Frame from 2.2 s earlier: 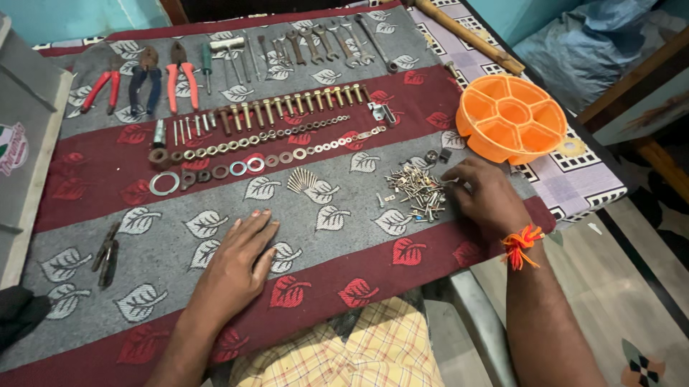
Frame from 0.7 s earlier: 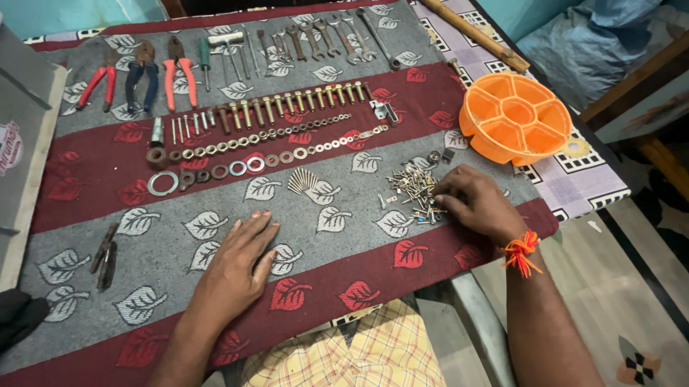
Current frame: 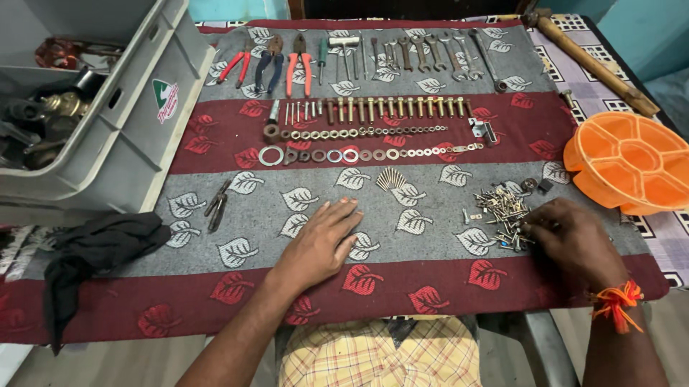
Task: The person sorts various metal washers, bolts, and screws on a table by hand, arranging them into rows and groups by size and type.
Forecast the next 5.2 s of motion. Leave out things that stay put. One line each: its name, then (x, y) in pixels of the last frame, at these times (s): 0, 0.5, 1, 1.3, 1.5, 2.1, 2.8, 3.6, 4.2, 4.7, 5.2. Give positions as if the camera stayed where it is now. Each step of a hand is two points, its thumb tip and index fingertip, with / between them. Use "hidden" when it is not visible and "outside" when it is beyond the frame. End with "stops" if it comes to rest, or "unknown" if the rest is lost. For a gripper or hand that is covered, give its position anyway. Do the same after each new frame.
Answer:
thin metal screw: hidden (447, 215) (398, 215) (410, 211) (407, 214) (404, 216) (400, 220) (399, 210) (400, 203) (404, 210) (424, 200)
left hand: (354, 238)/(359, 214) (367, 237)/(367, 216) (388, 233)/(391, 218) (388, 236)/(398, 217) (388, 237)/(402, 218) (389, 237)/(403, 219) (383, 239)/(395, 222) (393, 237)/(393, 210) (395, 237)/(394, 209) (391, 236)/(390, 216) (394, 236)/(396, 214)
right hand: (528, 230)/(528, 223) (453, 220)/(448, 209) (416, 221)/(403, 213) (415, 214)/(415, 205) (413, 216)/(413, 205) (410, 221)/(407, 204) (406, 226)/(403, 209) (414, 221)/(404, 209) (412, 217)/(403, 199) (409, 220)/(410, 210) (437, 213)/(425, 200)

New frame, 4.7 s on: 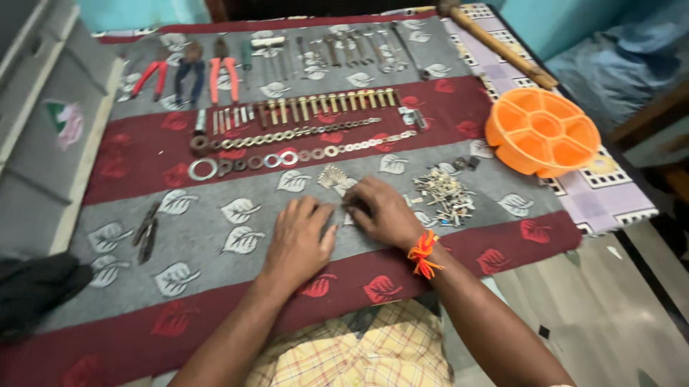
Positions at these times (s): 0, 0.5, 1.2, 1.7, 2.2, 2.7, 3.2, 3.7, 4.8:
thin metal screw: (344, 201) (362, 189) (398, 204) stops
silver screw with wide head: hidden hidden hidden hidden (364, 206) (340, 214) (341, 213) (340, 207) (339, 206)
left hand: (334, 229)/(331, 209) (337, 229)/(336, 206) (335, 233)/(334, 210) (335, 233)/(334, 209) (329, 236)/(330, 214) (327, 241)/(327, 215) (326, 245)/(325, 216) (327, 252)/(326, 221) (334, 270)/(336, 242)
right hand: (350, 211)/(350, 201) (375, 200)/(363, 189) (469, 196)/(458, 192) (474, 202)/(464, 203) (368, 206)/(368, 199) (347, 218)/(343, 206) (347, 222)/(340, 205) (345, 218)/(339, 196) (345, 218)/(338, 195)

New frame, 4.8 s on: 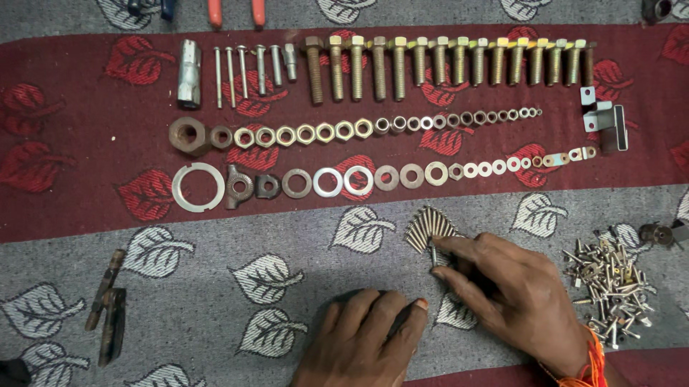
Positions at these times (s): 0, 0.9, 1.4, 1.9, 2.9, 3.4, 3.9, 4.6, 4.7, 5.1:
left hand: (407, 343)/(418, 306) (408, 349)/(419, 304) (418, 356)/(422, 303) (415, 340)/(420, 316) (415, 326)/(399, 320) (402, 356)/(397, 341) (404, 374)/(414, 331) outside/(488, 367) outside/(526, 367) (592, 342)/(586, 296)
right hand: (440, 278)/(439, 238) (471, 289)/(456, 265) (458, 311)/(433, 277) (459, 314)/(459, 306) (457, 323)/(447, 316) (434, 340)/(427, 329) (438, 348)/(441, 334) outside/(614, 383) outside/(637, 377) (644, 368)/outside

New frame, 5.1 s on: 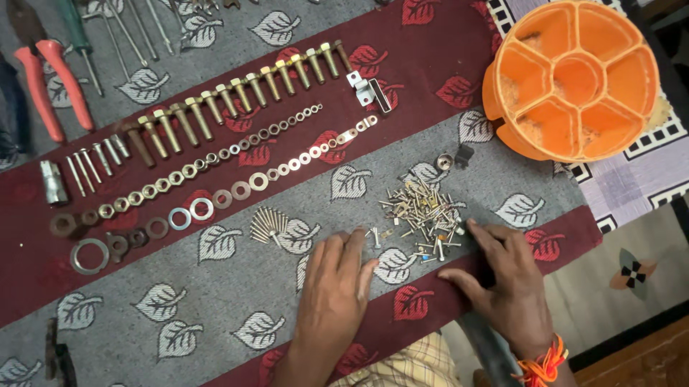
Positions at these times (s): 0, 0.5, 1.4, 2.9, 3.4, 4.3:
slender silver screw: hidden hidden hidden (372, 270) (297, 308) (278, 301)
pile of small screws: (426, 216) (417, 209) (430, 216) (409, 223) stops
left hand: (376, 264)/(361, 231) (388, 238)/(404, 207) (446, 264)/(409, 187) (310, 358)/(307, 339) (275, 342)/(265, 312) (260, 317)/(257, 305)
right hand: (445, 273)/(473, 222) (431, 241)/(435, 210) (476, 210)/(474, 196) (381, 272)/(374, 267) (321, 302)/(317, 279) (300, 296)/(295, 283)

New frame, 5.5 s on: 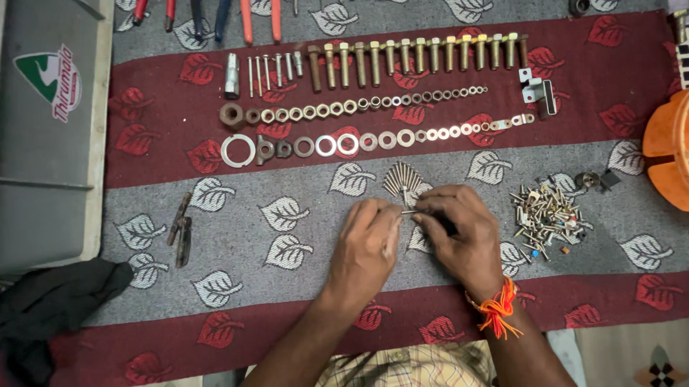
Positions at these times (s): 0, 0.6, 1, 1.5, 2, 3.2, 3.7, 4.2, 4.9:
right hand: (418, 215)/(423, 203) (423, 217)/(423, 207) (424, 216)/(423, 205) (424, 214)/(423, 203) (424, 213)/(423, 202) (427, 220)/(432, 213) (413, 237)/(419, 225) (420, 240)/(416, 216) (416, 235)/(416, 213)

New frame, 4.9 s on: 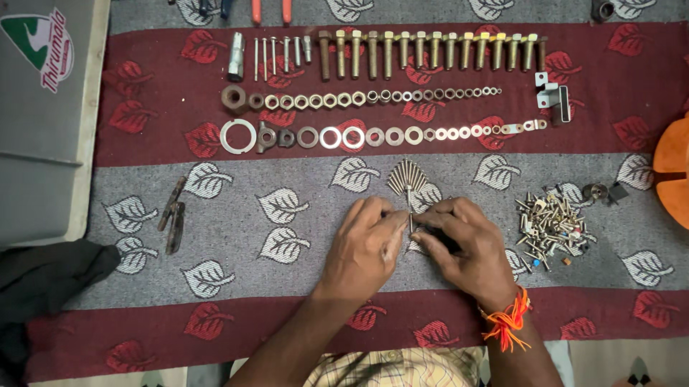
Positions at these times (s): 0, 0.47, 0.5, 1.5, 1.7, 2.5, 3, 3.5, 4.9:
left hand: (401, 230)/(407, 210) (402, 228)/(406, 210) (402, 228)/(406, 210) (404, 230)/(408, 210) (405, 230)/(407, 210) (401, 229)/(404, 215) (396, 230)/(396, 224) (387, 259)/(392, 233) (384, 264)/(387, 239)
right hand: (417, 238)/(418, 216) (415, 236)/(418, 214) (415, 236)/(418, 214) (417, 233)/(419, 212) (418, 233)/(419, 211) (418, 234)/(420, 216) (424, 233)/(430, 228) (535, 258)/(538, 244) (465, 242)/(454, 230)

